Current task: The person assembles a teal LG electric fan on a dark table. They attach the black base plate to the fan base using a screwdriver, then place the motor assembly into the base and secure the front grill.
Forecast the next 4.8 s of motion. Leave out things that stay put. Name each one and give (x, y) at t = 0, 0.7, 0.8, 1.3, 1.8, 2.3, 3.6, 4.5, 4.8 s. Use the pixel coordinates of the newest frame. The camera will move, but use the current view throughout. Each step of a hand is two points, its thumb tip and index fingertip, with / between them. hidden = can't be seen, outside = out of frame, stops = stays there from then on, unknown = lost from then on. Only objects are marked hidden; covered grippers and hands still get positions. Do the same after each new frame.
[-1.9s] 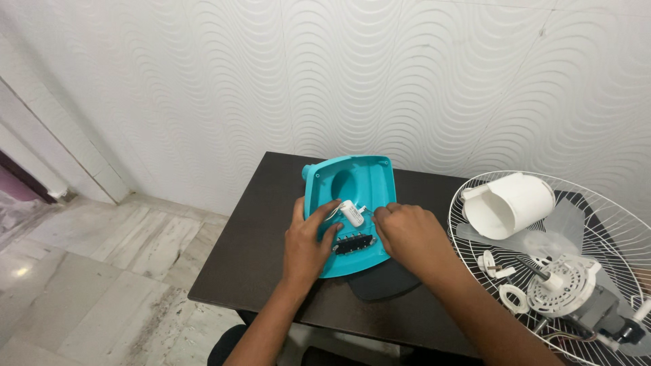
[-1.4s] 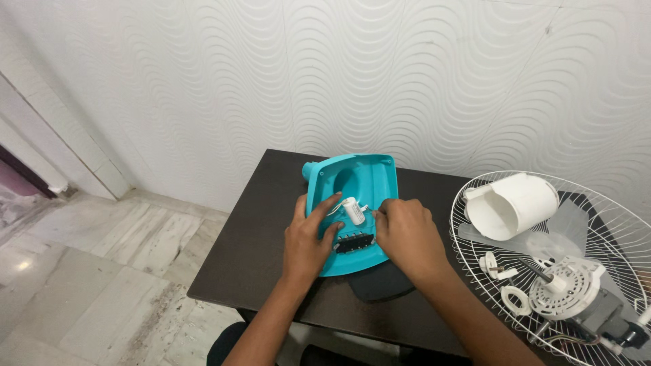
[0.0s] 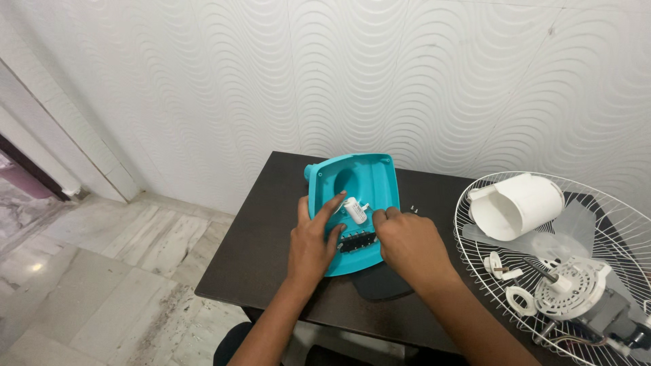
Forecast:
teal fan base: (355, 212) (355, 213) (355, 213) (343, 209) (327, 175) (335, 184) (326, 180) stops
black base plate: (381, 284) (381, 284) (381, 284) (381, 284) (381, 284) (383, 249) (378, 262) (382, 274) (398, 292)
yellow screwdriver: hidden (377, 214) (377, 214) (395, 219) (424, 250) (429, 253) (441, 255) (424, 249) (437, 242)
left hand: (345, 227)/(344, 191) (346, 228)/(347, 191) (346, 228)/(346, 191) (335, 221)/(315, 182) (313, 180)/(295, 150) (318, 191)/(307, 162) (308, 185)/(298, 162) stops
right hand: (387, 231)/(386, 224) (379, 217)/(380, 218) (380, 218)/(382, 221) (399, 231)/(399, 234) (417, 255)/(427, 250) (411, 258)/(430, 243) (426, 254)/(441, 225) (422, 259)/(425, 242) (429, 257)/(442, 228)

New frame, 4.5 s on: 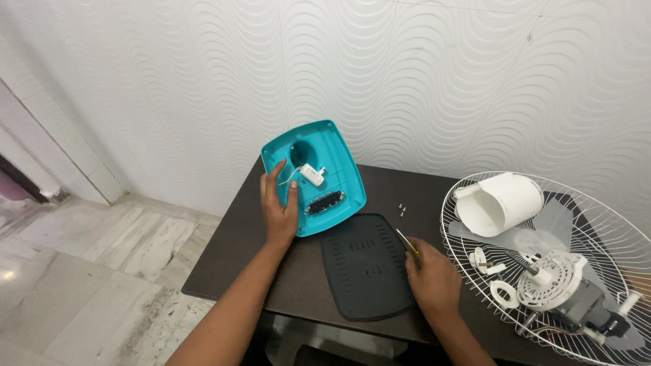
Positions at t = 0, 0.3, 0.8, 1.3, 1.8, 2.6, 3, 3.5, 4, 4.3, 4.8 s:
teal fan base: (314, 178) (315, 180) (321, 185) (334, 188) (317, 156) (307, 160) (305, 159) (312, 246) (306, 193) (321, 248) (309, 246)
black base plate: (367, 266) (382, 284) (381, 297) (393, 188) (345, 197) (346, 198) (355, 199) (345, 190) (355, 186) (349, 191) (345, 191)
yellow screwdriver: (410, 246) (422, 239) (418, 253) (422, 223) (314, 252) (406, 218) (416, 217) (411, 221) stops
left hand: (293, 182)/(285, 160) (294, 182)/(286, 161) (304, 187)/(294, 161) (310, 187)/(318, 184) (310, 196)/(317, 182) (299, 195)/(311, 186) (310, 202)/(301, 175) (317, 198)/(289, 163) (321, 201)/(298, 164) stops
right hand: (408, 255)/(411, 239) (414, 253)/(427, 226) (404, 250)/(417, 264) (409, 206)/(420, 208) (316, 231)/(319, 233) (392, 198)/(401, 184) (401, 203)/(393, 211) (392, 205)/(384, 204) (391, 210)/(393, 205) (387, 212)/(388, 206) (384, 213)/(388, 205)

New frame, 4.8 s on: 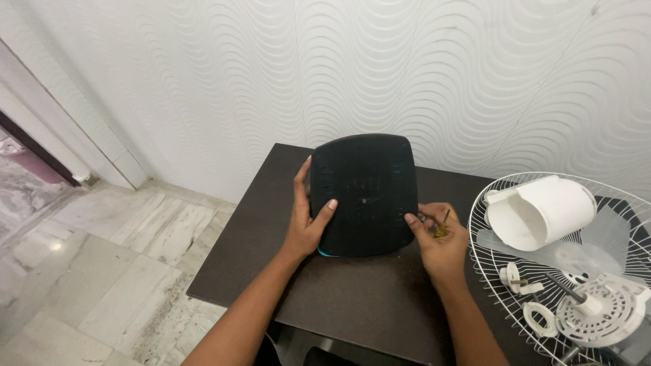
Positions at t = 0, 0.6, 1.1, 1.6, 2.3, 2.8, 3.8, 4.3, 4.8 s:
teal fan base: (322, 253) (320, 253) (321, 253) (341, 146) (328, 259) (318, 250) (352, 183) (352, 183) (359, 192)
black base plate: (364, 196) (362, 199) (364, 201) (368, 205) (371, 204) (366, 201) (356, 221) (356, 220) (360, 230)
yellow screwdriver: (441, 229) (446, 229) (450, 230) (452, 231) (448, 232) (451, 229) (423, 234) stops
left hand: (334, 201)/(310, 160) (338, 208)/(322, 169) (344, 215)/(323, 169) (343, 216)/(327, 171) (346, 215)/(330, 175) (340, 210)/(333, 177) (322, 224)/(318, 192) (319, 223)/(315, 197) (322, 230)/(323, 200)
right hand: (408, 217)/(413, 208) (411, 216)/(416, 199) (411, 218)/(417, 204) (418, 214)/(422, 205) (418, 215)/(423, 207) (412, 216)/(422, 204) (393, 228)/(396, 210) (391, 229)/(392, 210) (397, 232)/(403, 202)

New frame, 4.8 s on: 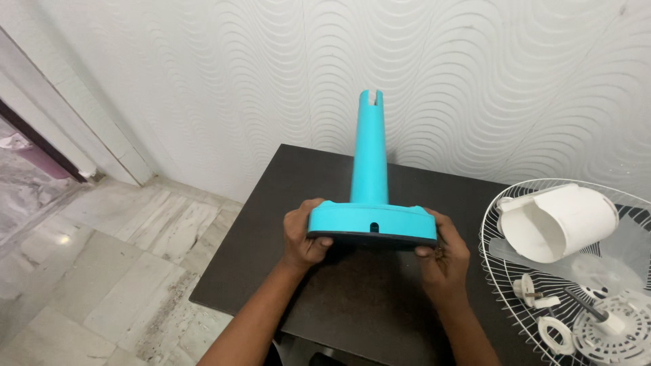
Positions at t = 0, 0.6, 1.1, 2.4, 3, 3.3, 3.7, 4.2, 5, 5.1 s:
teal fan base: (371, 201) (377, 189) (302, 181) hidden (318, 169) (319, 171) (320, 170) (330, 171) stops
black base plate: (372, 241) (376, 228) (353, 201) (370, 190) (366, 188) (368, 187) (370, 184) (379, 183) (382, 176) (383, 178)
yellow screwdriver: (437, 243) (440, 242) (420, 243) (488, 226) (444, 226) (441, 225) (445, 230) (449, 230) (420, 242) (410, 246)
small silver screw: hidden hidden hidden hidden hidden hidden hidden (419, 224) (390, 235) (380, 243)
left hand: (333, 241)/(332, 208) (334, 224)/(336, 196) (315, 187)/(324, 181) (350, 218)/(326, 178) (351, 217)/(330, 182) (352, 217)/(330, 181) (346, 226)/(326, 180) (361, 227)/(338, 181) (365, 222)/(348, 176) (366, 222)/(351, 174)
right hand: (411, 244)/(417, 212) (399, 236)/(412, 211) (392, 243)/(396, 226) (472, 216)/(460, 216) (429, 235)/(445, 220) (433, 232)/(442, 229) (431, 227)/(436, 226) (422, 223)/(428, 216) (393, 240)/(393, 231) (384, 249)/(383, 238)

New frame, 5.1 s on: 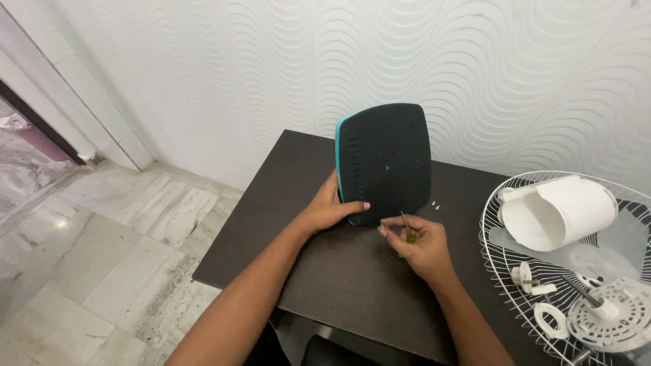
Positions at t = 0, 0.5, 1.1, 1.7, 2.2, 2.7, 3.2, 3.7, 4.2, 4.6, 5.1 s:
teal fan base: (338, 157) (346, 152) (347, 151) (345, 149) (335, 144) (333, 143) (334, 143) (334, 143) (333, 143) (329, 141) (329, 139)
black base plate: (386, 165) (393, 165) (394, 163) (393, 162) (381, 156) (379, 156) (379, 155) (380, 154) (379, 154) stops
yellow screwdriver: (409, 232) (401, 231) (400, 229) (411, 228) (394, 214) (411, 219) (411, 220) (411, 220) (404, 226) (399, 228) (400, 222)
small silver screw: (379, 228) (374, 227) (373, 226) (374, 222) (367, 215) (367, 214) (367, 214) (367, 214) (367, 214) stops
left hand: (367, 207)/(354, 159) (380, 212)/(362, 161) (380, 211)/(360, 163) (380, 209)/(361, 162) (372, 199)/(349, 159) (371, 199)/(345, 162) (370, 198)/(347, 162) (371, 198)/(347, 162) (371, 197)/(347, 162) stops
right hand: (384, 234)/(383, 224) (379, 231)/(376, 224) (378, 231)/(378, 225) (393, 220)/(394, 210) (394, 224)/(396, 212) (399, 220)/(402, 211) (403, 216)/(403, 217) (403, 215)/(403, 214) (397, 219)/(403, 220) (396, 234)/(396, 223) (388, 230)/(396, 216)

